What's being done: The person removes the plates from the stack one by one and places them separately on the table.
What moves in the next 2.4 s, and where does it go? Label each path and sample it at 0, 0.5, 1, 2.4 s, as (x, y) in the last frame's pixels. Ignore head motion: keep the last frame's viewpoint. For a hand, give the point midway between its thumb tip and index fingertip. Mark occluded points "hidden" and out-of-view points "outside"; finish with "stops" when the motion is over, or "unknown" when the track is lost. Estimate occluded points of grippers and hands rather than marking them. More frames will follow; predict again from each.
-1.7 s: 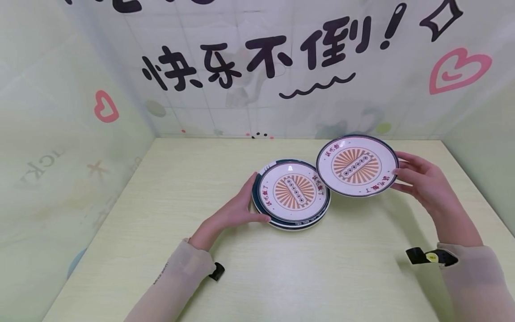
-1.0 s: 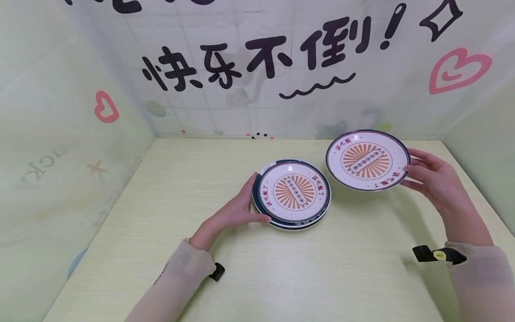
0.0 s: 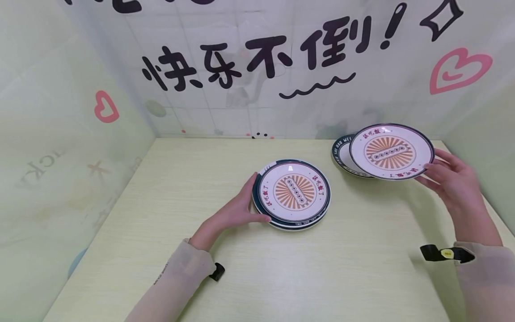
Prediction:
white plate with orange sunburst: (392, 152) (402, 151) (410, 151) (430, 156)
right hand: (418, 157) (425, 160) (431, 162) (447, 171)

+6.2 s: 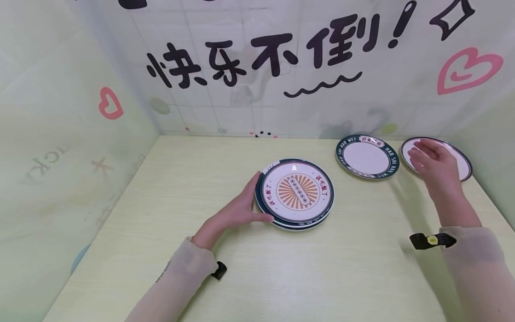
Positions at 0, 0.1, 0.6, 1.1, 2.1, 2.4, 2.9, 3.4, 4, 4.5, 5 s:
right hand: (406, 145) (403, 146) (386, 149) (373, 154) (341, 166) (334, 170) (325, 175) (321, 175) (319, 177) stops

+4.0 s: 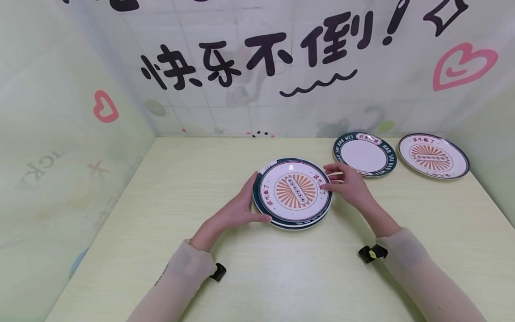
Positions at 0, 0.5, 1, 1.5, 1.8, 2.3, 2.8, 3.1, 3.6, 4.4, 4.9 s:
white plate with orange sunburst: (295, 191) (294, 190) (295, 190) (297, 190) (301, 190) (303, 190) (308, 190) (311, 189) (315, 186) (328, 182) (338, 180)
right hand: (316, 176) (317, 176) (315, 177) (315, 176) (319, 176) (323, 177) (329, 174) (332, 173) (336, 171) (351, 166) (362, 165)

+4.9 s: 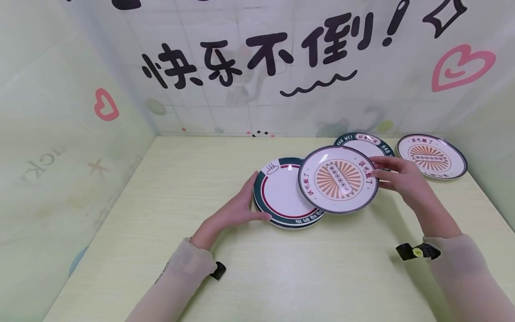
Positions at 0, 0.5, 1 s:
white plate with orange sunburst: (338, 180) (351, 179) (370, 181)
right hand: (362, 165) (375, 167) (396, 172)

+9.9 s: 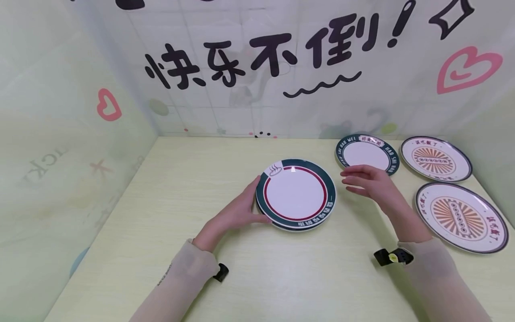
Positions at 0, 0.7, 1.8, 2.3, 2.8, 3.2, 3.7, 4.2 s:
green-rimmed plate with red ring: (295, 193) (295, 193) (295, 193) (295, 194) (297, 193) (302, 192) (317, 185) (337, 181)
right hand: (337, 173) (331, 177) (322, 182) (322, 182) (323, 182) (329, 179) (346, 174) (366, 172)

